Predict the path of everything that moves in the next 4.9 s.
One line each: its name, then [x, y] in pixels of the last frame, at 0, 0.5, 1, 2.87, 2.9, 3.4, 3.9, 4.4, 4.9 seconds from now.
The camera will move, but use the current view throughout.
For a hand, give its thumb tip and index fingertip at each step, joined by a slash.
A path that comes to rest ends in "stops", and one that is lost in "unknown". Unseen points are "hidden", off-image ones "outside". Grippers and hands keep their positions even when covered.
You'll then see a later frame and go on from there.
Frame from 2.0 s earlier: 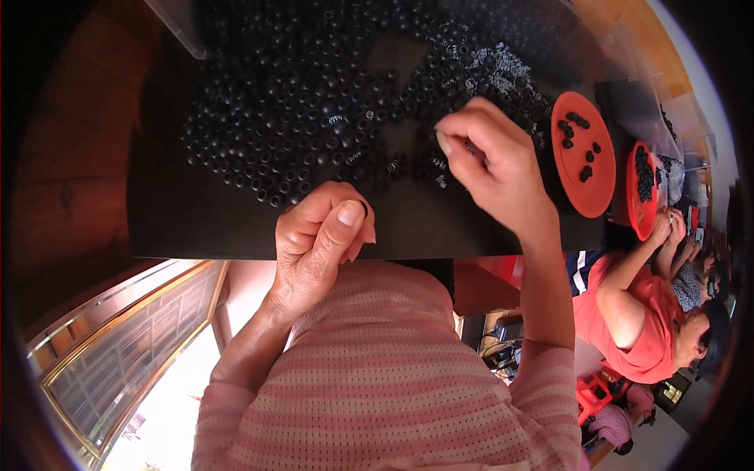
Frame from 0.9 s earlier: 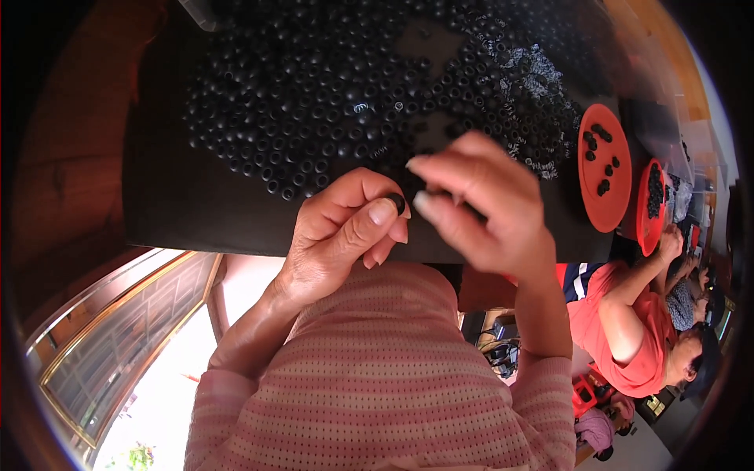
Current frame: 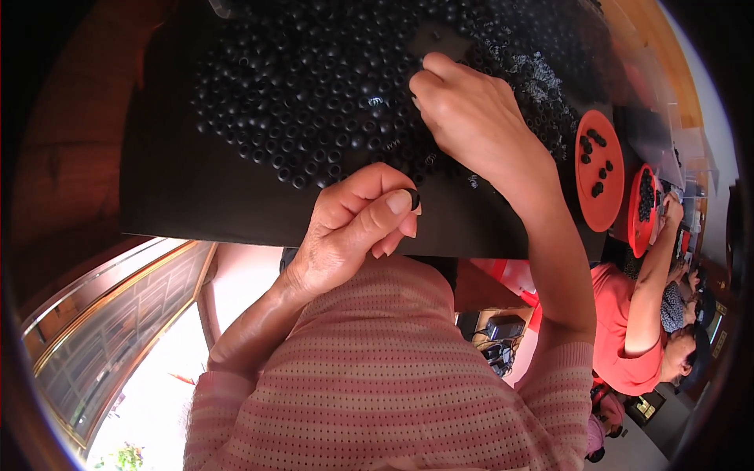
black round cord-lock shell: [412, 199] [394, 176] [388, 165] [398, 188] [398, 189] [412, 205] [422, 214] [415, 224] [406, 235]
small metal coil spring: [414, 121] [400, 168] hidden [401, 190] [402, 191] hidden hidden hidden hidden
small black cord-lock plunger: hidden hidden hidden [434, 189] [433, 192] [427, 215] [435, 223] [418, 233] [413, 236]
left hand: [400, 190]/[414, 205] [368, 162]/[401, 174] [363, 154]/[400, 162] [378, 171]/[405, 187] [380, 172]/[406, 188] [398, 189]/[419, 207] [408, 201]/[427, 213] [406, 211]/[415, 228] [399, 213]/[390, 238]
right hand: [430, 97]/[430, 90] [413, 160]/[411, 160] [403, 165]/[407, 162] [442, 197]/[443, 177] [443, 198]/[443, 180] [428, 218]/[435, 203] [426, 224]/[443, 210] [409, 249]/[411, 198] [407, 244]/[443, 243]

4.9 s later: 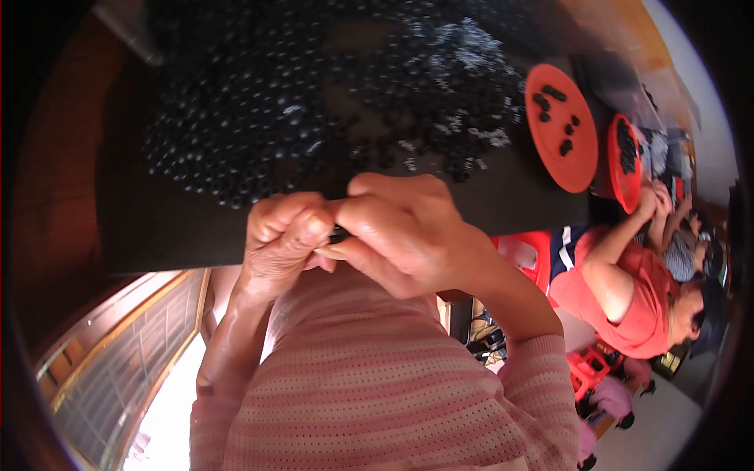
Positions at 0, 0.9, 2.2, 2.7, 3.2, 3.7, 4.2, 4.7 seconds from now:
left hand: [319, 214]/[328, 240] [360, 226]/[351, 257] [369, 226]/[336, 251] [373, 228]/[334, 249] [370, 228]/[334, 247] [371, 229]/[335, 248] [373, 228]/[334, 246] [366, 226]/[354, 250]
right hand: [339, 243]/[372, 236] [511, 130]/[517, 104] [359, 89]/[341, 73] [371, 82]/[358, 71] [343, 79]/[332, 73] [349, 62]/[344, 57] [354, 90]/[341, 72] [343, 94]/[329, 77]

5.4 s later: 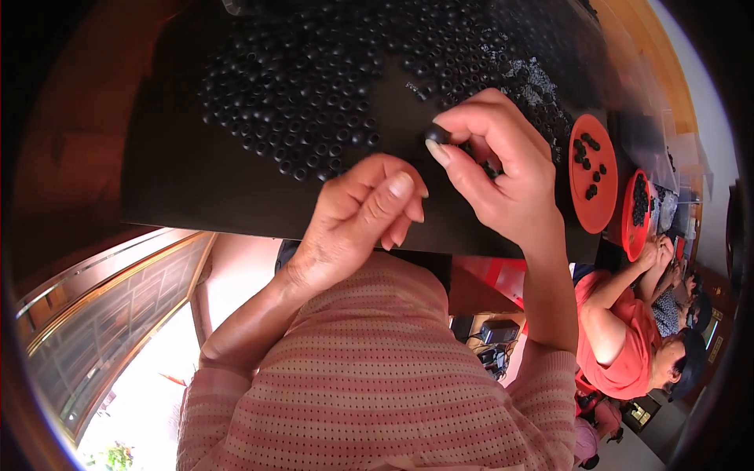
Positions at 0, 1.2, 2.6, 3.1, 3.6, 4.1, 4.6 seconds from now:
black round cord-lock shell: [437, 134] [413, 187] [378, 167] [384, 175] [390, 183] [386, 181] [404, 182]
small metal coil spring: [412, 87] [412, 87] hidden hidden [394, 185] [388, 183] [402, 180]
left hand: [403, 175]/[420, 194] [388, 169]/[416, 170] [362, 157]/[390, 167] [353, 158]/[380, 166] [369, 171]/[392, 181] [367, 169]/[388, 177] [383, 168]/[406, 179]
right hand: [442, 143]/[441, 126] [418, 194]/[417, 170] [402, 166]/[384, 158] [383, 198]/[374, 149] [452, 76]/[442, 68] [434, 100]/[439, 98] [439, 180]/[436, 167]

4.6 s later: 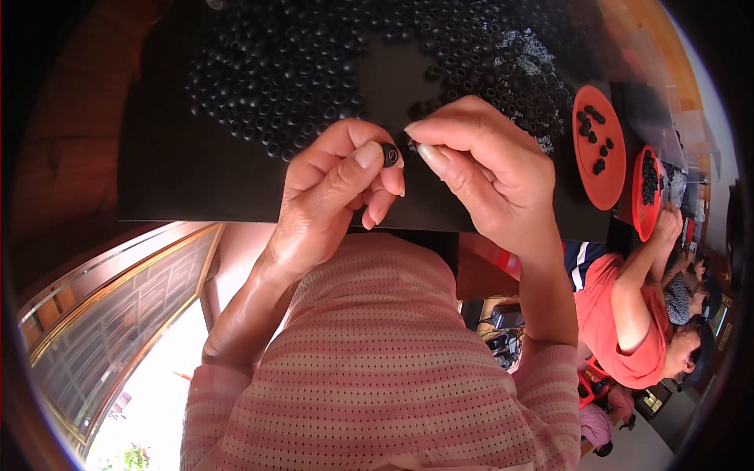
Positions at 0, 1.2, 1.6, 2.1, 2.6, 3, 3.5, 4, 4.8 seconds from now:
black round cord-lock shell: [389, 154] [422, 171] [423, 183] [423, 217] [511, 177] [585, 120] hidden hidden hidden
small black cord-lock plunger: [412, 145] [430, 172] [430, 190] [429, 218] hidden hidden hidden hidden hidden
left hand: [364, 140]/[392, 151] [405, 152]/[428, 173] [406, 159]/[420, 186] [416, 191]/[412, 215] [416, 197]/[411, 232] [432, 192]/[415, 233] [449, 215]/[413, 234] [450, 217]/[409, 233] [441, 215]/[416, 234]
right hand: [426, 150]/[422, 135] [431, 181]/[437, 161] [421, 203]/[427, 156] [405, 233]/[417, 195] [501, 186]/[513, 158] [577, 138]/[583, 120] [457, 81]/[449, 54] [426, 53]/[415, 41] [406, 60]/[405, 43]

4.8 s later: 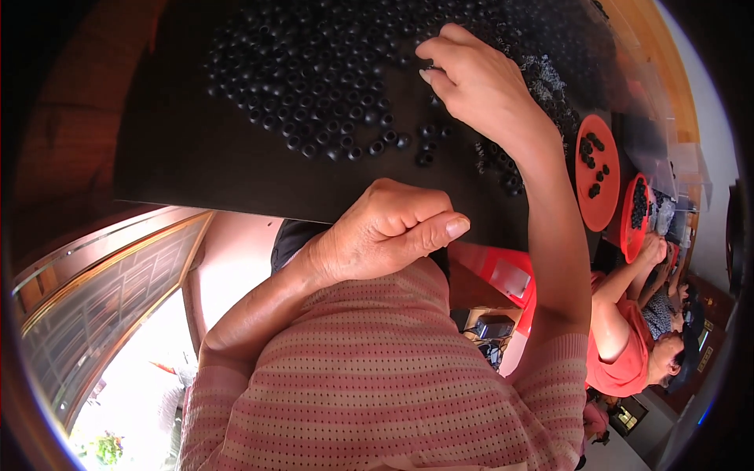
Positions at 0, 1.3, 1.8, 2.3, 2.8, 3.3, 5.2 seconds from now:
black round cord-lock shell: [425, 64] [427, 170] [433, 171] [427, 160] [427, 161] [426, 159] [419, 172]
left hand: [462, 225]/[431, 241] [404, 151]/[434, 158] [417, 157]/[433, 168] [407, 140]/[429, 155] [409, 144]/[430, 156] [404, 140]/[428, 154] [400, 148]/[423, 162]
right hand: [434, 71]/[434, 55] [443, 184]/[445, 152] [467, 83]/[462, 72] [464, 68]/[458, 61] [463, 69]/[451, 57] [458, 76]/[442, 56] [438, 178]/[434, 156]

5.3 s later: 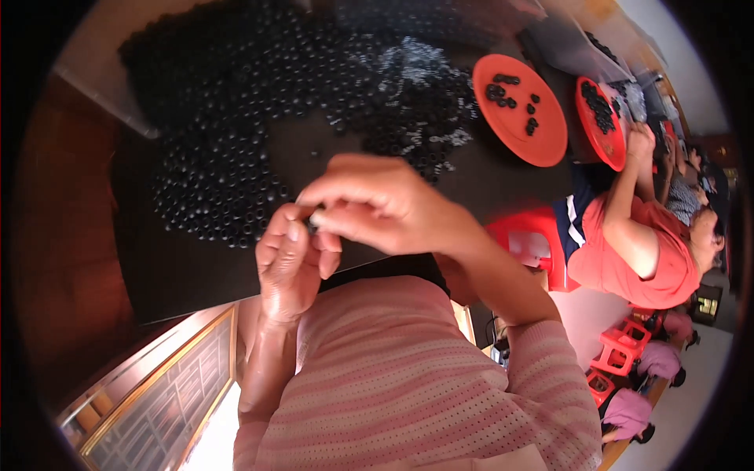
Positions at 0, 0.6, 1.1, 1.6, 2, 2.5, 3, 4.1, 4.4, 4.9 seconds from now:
black round cord-lock shell: [311, 224] [323, 222] [318, 225] [317, 226] [317, 225] [315, 227] [317, 219] [343, 222] [344, 220] [345, 230]
small black cord-lock plunger: hidden hidden hidden hidden hidden hidden [311, 174] [353, 218] [355, 222] [352, 236]
left hand: [287, 219]/[316, 215] [304, 220]/[331, 219] [298, 221]/[327, 223] [297, 222]/[327, 224] [297, 222]/[328, 222] [297, 222]/[325, 221] [291, 211]/[324, 212] [314, 212]/[356, 217] [317, 211]/[358, 218] [320, 225]/[351, 236]
right hand: [326, 218]/[307, 207] [320, 97]/[306, 93] [355, 97]/[349, 93] [320, 117]/[310, 116] [305, 124]/[302, 122] [281, 147]/[272, 141] [321, 175]/[313, 171] [354, 223]/[352, 206] [358, 222]/[356, 206] [346, 246]/[333, 209]

